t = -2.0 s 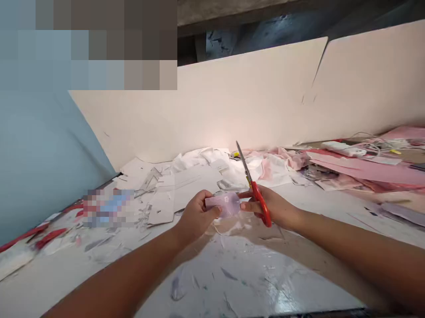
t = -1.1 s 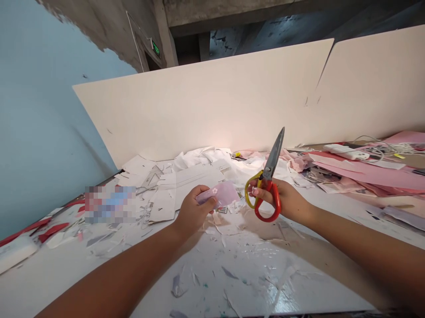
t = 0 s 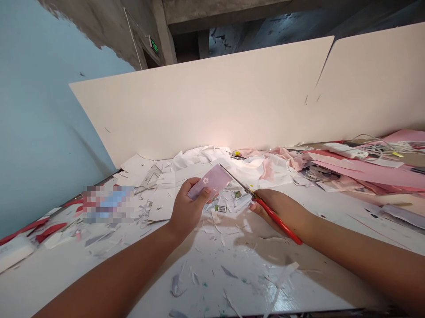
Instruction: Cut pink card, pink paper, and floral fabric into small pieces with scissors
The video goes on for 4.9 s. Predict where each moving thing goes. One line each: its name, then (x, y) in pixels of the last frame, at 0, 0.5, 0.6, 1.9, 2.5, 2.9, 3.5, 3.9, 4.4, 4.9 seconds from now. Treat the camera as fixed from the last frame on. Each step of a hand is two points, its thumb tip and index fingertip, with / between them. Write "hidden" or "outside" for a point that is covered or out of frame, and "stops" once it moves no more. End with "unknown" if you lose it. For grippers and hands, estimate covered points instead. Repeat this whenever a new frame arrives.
right hand: (247, 207)/(262, 212) (246, 206)/(263, 212) (246, 206)/(263, 212) (248, 206)/(259, 212) (246, 208)/(262, 213) (246, 208)/(262, 213) (246, 206)/(264, 213) (245, 205)/(263, 213) (249, 216)/(253, 217) (248, 207)/(253, 213)

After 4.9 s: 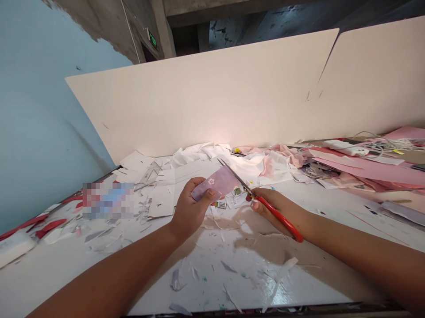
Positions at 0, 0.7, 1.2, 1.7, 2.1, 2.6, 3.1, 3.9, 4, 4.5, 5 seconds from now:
red and yellow scissors: (252, 193) (254, 192) (259, 179) (257, 183) (253, 186) (257, 183) (253, 189) (248, 197) (248, 198) (249, 199) (248, 194)
lilac-pink card with flower print: (216, 185) (223, 191) (235, 205) (235, 207) (240, 222) (233, 203) (212, 180) stops
left hand: (215, 190)/(208, 184) (219, 197)/(214, 191) (230, 209)/(227, 202) (235, 211)/(237, 204) (234, 219)/(227, 206) (233, 212)/(234, 199) (212, 186)/(213, 186) (214, 187)/(211, 189) stops
right hand: (248, 204)/(253, 209) (247, 202)/(263, 210) (249, 199)/(259, 202) (246, 201)/(256, 206) (245, 209)/(247, 202) (242, 206)/(247, 199) unknown

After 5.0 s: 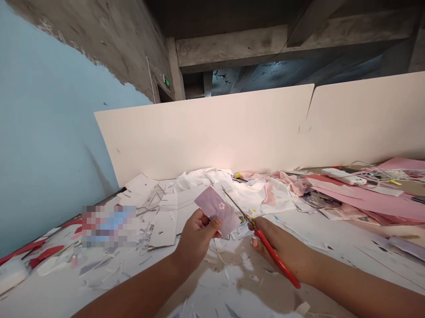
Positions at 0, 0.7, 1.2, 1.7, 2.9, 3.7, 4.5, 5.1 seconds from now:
lilac-pink card with flower print: (218, 210) (224, 235) (220, 233) stops
left hand: (221, 217)/(219, 219) (225, 228)/(227, 226) (218, 218)/(218, 230) (219, 220)/(220, 231) (218, 219)/(219, 231) (218, 219)/(219, 231) (218, 219)/(220, 229) (217, 220)/(217, 231)
right hand: (250, 238)/(255, 241) (253, 231)/(264, 239) (255, 243)/(268, 242) (253, 243)/(267, 242) (256, 241)/(269, 244) (256, 235)/(266, 235) (259, 244)/(260, 236) (258, 242)/(264, 242)

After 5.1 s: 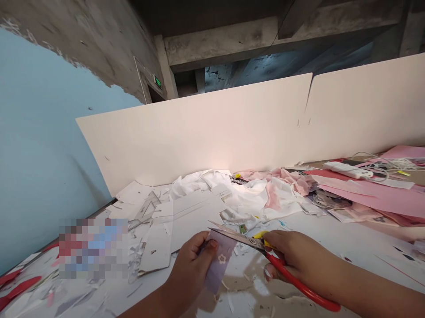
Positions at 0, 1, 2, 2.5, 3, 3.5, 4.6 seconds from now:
red and yellow scissors: (262, 247) (259, 245) (260, 249) (262, 250) (262, 227) (262, 227) (264, 239)
lilac-pink card with flower print: (219, 259) (220, 261) (222, 264) (224, 264) (239, 287) (238, 284) (221, 254)
left hand: (215, 240)/(216, 251) (216, 241)/(216, 254) (218, 244)/(220, 255) (220, 245)/(224, 251) (241, 269)/(240, 272) (237, 268)/(238, 271) (217, 240)/(220, 248)
right hand: (266, 265)/(273, 263) (264, 271)/(264, 251) (266, 272)/(275, 262) (261, 265)/(279, 265) (256, 259)/(263, 258) (259, 248)/(255, 245) (271, 266)/(281, 250)

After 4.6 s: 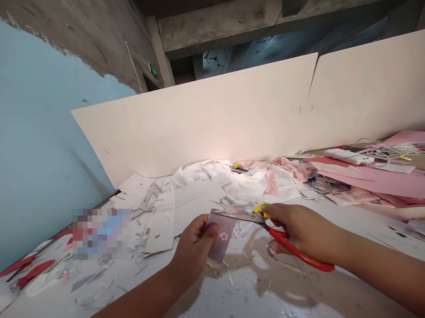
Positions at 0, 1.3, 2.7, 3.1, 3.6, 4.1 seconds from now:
red and yellow scissors: (262, 221) (257, 213) (259, 218) (257, 222) stops
lilac-pink card with flower print: (220, 235) (243, 268) (209, 211) (210, 213) stops
left hand: (217, 223)/(219, 230) (241, 253)/(242, 250) (213, 217)/(210, 216) (213, 219)/(208, 218) stops
right hand: (268, 245)/(278, 230) (256, 245)/(261, 237) (261, 244)/(269, 228) (261, 243)/(269, 233) (264, 244)/(271, 237) (259, 242)/(269, 237)

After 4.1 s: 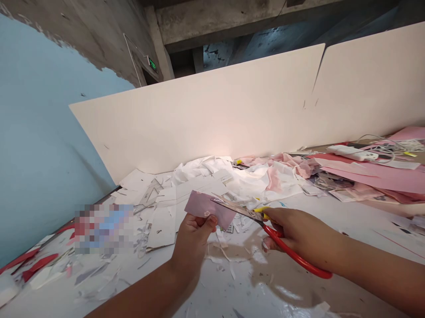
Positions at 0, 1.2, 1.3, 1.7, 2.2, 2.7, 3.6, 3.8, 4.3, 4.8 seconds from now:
lilac-pink card with flower print: (211, 210) (212, 212) (212, 212) (213, 213) (214, 213) (218, 217) (222, 220) stops
left hand: (215, 214)/(211, 215) (216, 217)/(212, 220) (216, 217)/(212, 220) (217, 217)/(212, 220) (217, 218)/(213, 220) (220, 222)/(217, 223) (222, 225)/(219, 227) (223, 226)/(219, 226) stops
right hand: (262, 237)/(273, 233) (259, 238)/(275, 240) (259, 238)/(276, 241) (260, 238)/(276, 242) (260, 235)/(279, 242) (263, 239)/(269, 229) (260, 242)/(271, 238) (259, 242)/(271, 240) (260, 237)/(278, 241) (262, 244)/(262, 222)

